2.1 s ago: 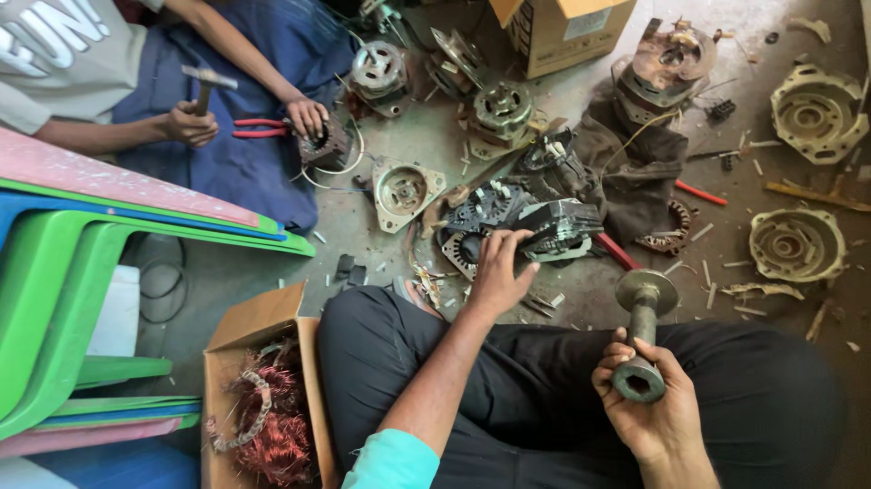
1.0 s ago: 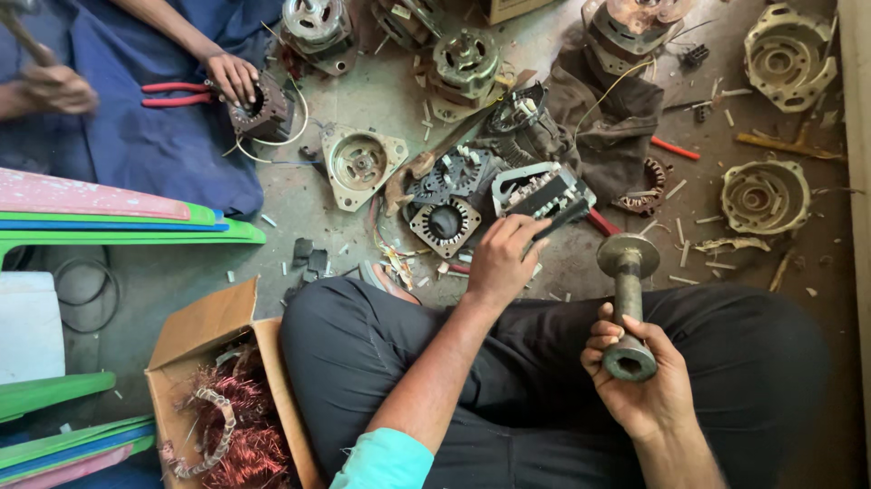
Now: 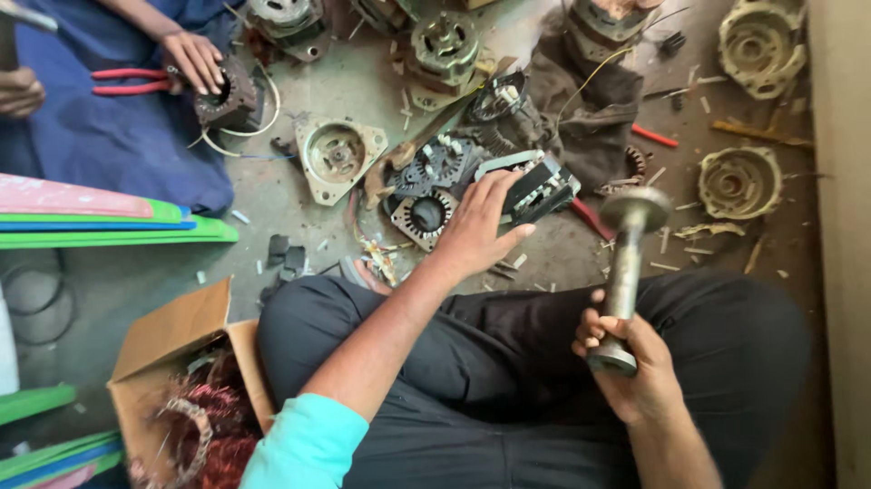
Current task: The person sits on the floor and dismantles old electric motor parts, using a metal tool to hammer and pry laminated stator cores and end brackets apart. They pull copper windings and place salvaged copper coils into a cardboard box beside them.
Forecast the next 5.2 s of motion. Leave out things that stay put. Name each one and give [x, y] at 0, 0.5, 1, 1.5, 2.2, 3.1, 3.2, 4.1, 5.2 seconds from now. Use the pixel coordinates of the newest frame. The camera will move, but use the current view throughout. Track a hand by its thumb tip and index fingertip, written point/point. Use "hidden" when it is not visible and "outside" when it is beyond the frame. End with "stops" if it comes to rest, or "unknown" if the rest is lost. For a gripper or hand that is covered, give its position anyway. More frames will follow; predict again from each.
flanged metal shaft: [623, 276] [612, 98] [557, 119] [559, 131] stops
thick laminated stator core: [528, 185] [507, 173] [515, 168] [510, 178] [482, 175] [485, 170] [482, 170] [440, 164] [440, 164]
thin stator lamination stack: [546, 204] [526, 190] [533, 189] [531, 200] [511, 193] [600, 153] [597, 156] [563, 183] [525, 194]
silver square end bracket: [510, 171] [491, 161] [501, 158] [497, 169] [512, 175] stops
left hand: [531, 229]/[517, 165] [517, 214]/[492, 146] [520, 182]/[505, 161] [516, 185]/[500, 177] [487, 162]/[481, 179] [478, 149]/[478, 160] [477, 151]/[476, 164] [476, 148]/[438, 110] [490, 183]/[483, 188]
right hand: [610, 319]/[597, 298] [608, 156]/[627, 114] [563, 178]/[559, 134] [542, 216]/[557, 197] [499, 188]/[501, 182] [653, 119]/[613, 135] [648, 123]/[609, 139] [619, 159]/[577, 186] [570, 174]/[539, 190]

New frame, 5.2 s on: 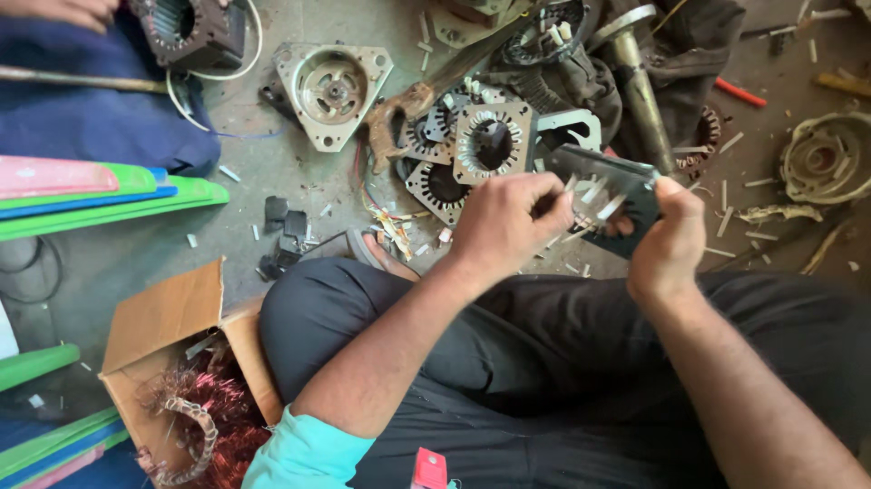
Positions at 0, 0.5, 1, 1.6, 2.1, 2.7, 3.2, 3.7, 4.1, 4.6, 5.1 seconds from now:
thin stator lamination stack: [603, 200] [603, 210] [607, 211] [584, 224] [570, 263] [550, 207] [561, 216] [564, 221] [563, 222] [558, 208] [556, 186]
left hand: [570, 199]/[556, 199] [581, 219]/[564, 225] [568, 189]/[540, 163] [576, 218]/[535, 197] [561, 238]/[532, 234] [542, 199]/[531, 174] [540, 222]/[532, 208] [537, 226]/[530, 215] [544, 223]/[533, 215] [547, 211]/[529, 196] [554, 210]/[532, 198]
right hand: [671, 186]/[622, 197] [666, 187]/[616, 191] [695, 180]/[633, 224] [671, 213]/[602, 212] [602, 240]/[559, 209] [571, 239]/[574, 189] [565, 241]/[573, 197] [560, 251]/[572, 204] [564, 247]/[570, 207] [551, 237]/[584, 172] [569, 199]/[589, 195]

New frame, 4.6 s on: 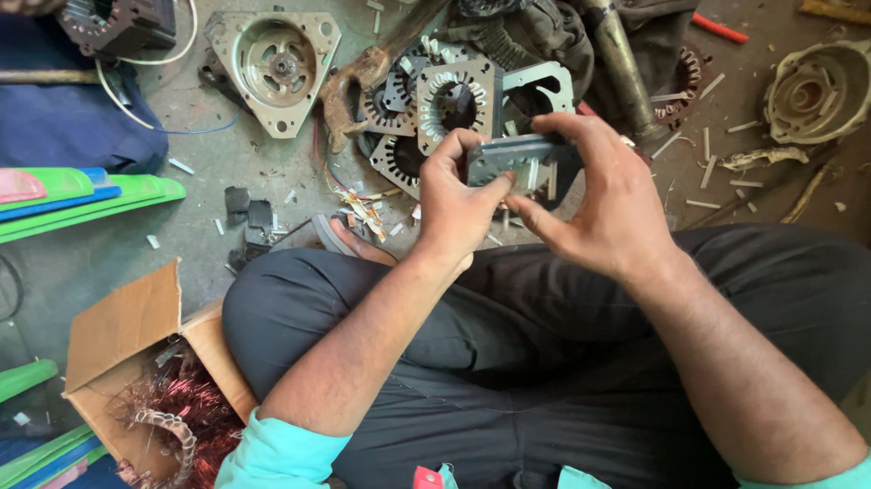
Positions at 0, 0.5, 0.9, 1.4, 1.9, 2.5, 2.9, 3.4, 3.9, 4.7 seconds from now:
thin stator lamination stack: [525, 168] [523, 144] [523, 145] [526, 162] [461, 119] [515, 162] [504, 160] [501, 156] [493, 146] [490, 145]
left hand: [516, 173]/[494, 158] [523, 171]/[498, 160] [524, 167]/[505, 158] [515, 146]/[497, 164] [407, 80]/[419, 98] [488, 128]/[476, 149] [472, 115]/[465, 143] [465, 116]/[465, 136] [453, 113]/[453, 133] [416, 113]/[446, 118]
right hand: [520, 200]/[547, 125] [535, 156]/[555, 150] [538, 168]/[551, 152] [549, 154]/[555, 155] [582, 148]/[583, 150] [543, 161]/[571, 156] [596, 144]/[589, 174] [530, 208]/[548, 182] [517, 217]/[525, 209] [593, 147]/[609, 99]

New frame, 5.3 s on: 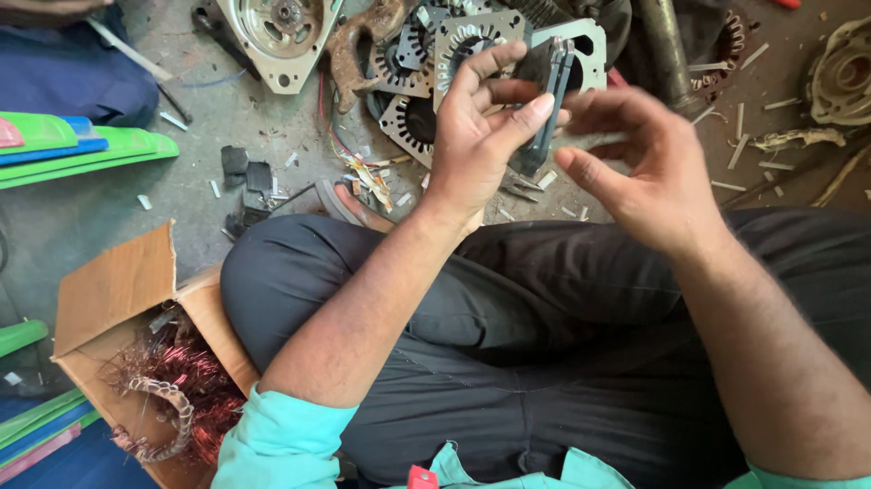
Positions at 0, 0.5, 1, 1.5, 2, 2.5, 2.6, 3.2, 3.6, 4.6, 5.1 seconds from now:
thin stator lamination stack: [542, 103] [562, 95] [587, 85] [596, 77] [585, 97] [592, 94] [587, 94] [568, 99] [573, 94] [553, 112] [573, 137]
left hand: [542, 103]/[522, 49] [560, 121]/[538, 82] [574, 133]/[561, 89] [565, 116]/[551, 87] [554, 99]/[568, 76] [587, 150]/[566, 109] [590, 155]/[565, 117] [581, 151]/[552, 53] [564, 133]/[550, 41] [550, 133]/[525, 57] [555, 178]/[542, 110]
right hand: [557, 156]/[575, 92] [568, 141]/[564, 108] [584, 123]/[588, 102] [584, 119]/[593, 99] [595, 116]/[600, 97] [617, 105]/[604, 97] [613, 99]/[599, 96] [579, 118]/[583, 105] [567, 130]/[580, 101] [577, 108]/[571, 107] [588, 161]/[589, 108]

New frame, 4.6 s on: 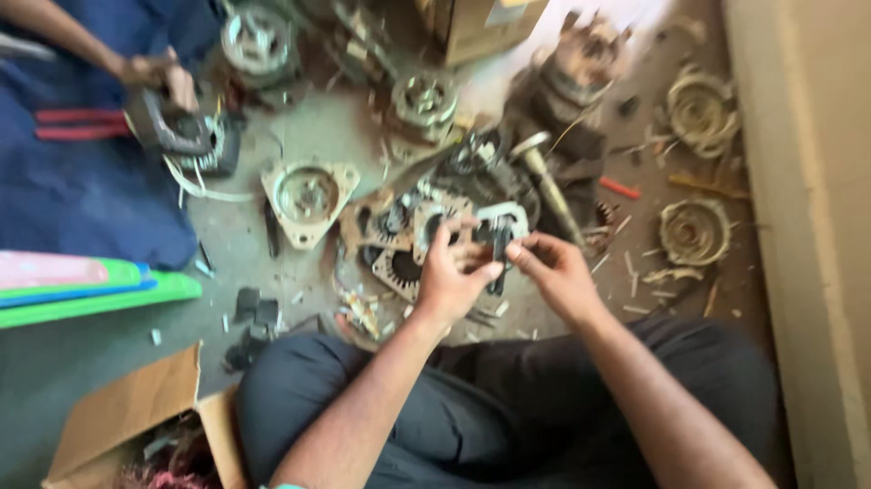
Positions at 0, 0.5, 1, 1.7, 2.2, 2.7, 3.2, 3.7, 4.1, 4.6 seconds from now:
thin stator lamination stack: [498, 255] [514, 271] [505, 274] [354, 196] [397, 211] [449, 210] [456, 215] [452, 216] [447, 210] [504, 222]
left hand: [497, 268]/[475, 223] [505, 300]/[491, 254] [504, 288]/[486, 265] [296, 204]/[326, 201] [402, 195]/[410, 205] [463, 215]/[444, 222] [465, 227]/[458, 230] [456, 241]/[453, 217] [434, 252]/[454, 225] [490, 253]/[506, 236]
right hand: [513, 252]/[510, 253] [525, 286]/[521, 253] [550, 288]/[534, 241] [550, 230]/[549, 218] [483, 289]/[484, 271] [502, 321]/[504, 302] [509, 322]/[513, 298] [508, 320]/[507, 294] [503, 321]/[503, 296] [514, 276]/[527, 241]

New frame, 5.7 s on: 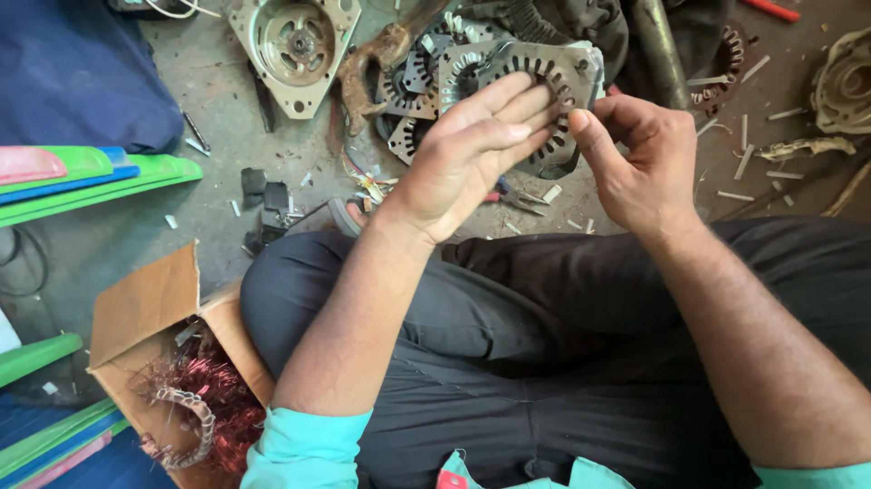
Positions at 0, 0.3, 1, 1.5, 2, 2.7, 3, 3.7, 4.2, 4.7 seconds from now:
thick laminated stator core: [467, 79] [467, 79] [467, 79] [467, 79] [467, 79] [494, 96] [475, 99] [574, 163] [578, 135] [580, 139]
thin stator lamination stack: [542, 106] [535, 113] [478, 73] [473, 77] [470, 85] [471, 88] [466, 90] [561, 134] [561, 111] [555, 118]
left hand: [524, 132]/[533, 74] [543, 196]/[543, 117] [485, 126]/[487, 112] [504, 143]/[485, 119] [501, 151]/[480, 119] [526, 145]/[484, 84] [466, 73]/[465, 84] [520, 123]/[536, 151] [556, 95]/[530, 134] [548, 180]/[561, 97]
right hand: [575, 111]/[581, 128] [572, 116]/[574, 130] [595, 100]/[580, 94] [572, 123]/[560, 113] [567, 127]/[558, 116] [615, 94]/[606, 90] [647, 85]/[638, 87] [575, 142]/[593, 92] [592, 123]/[588, 84] [595, 160]/[577, 82]

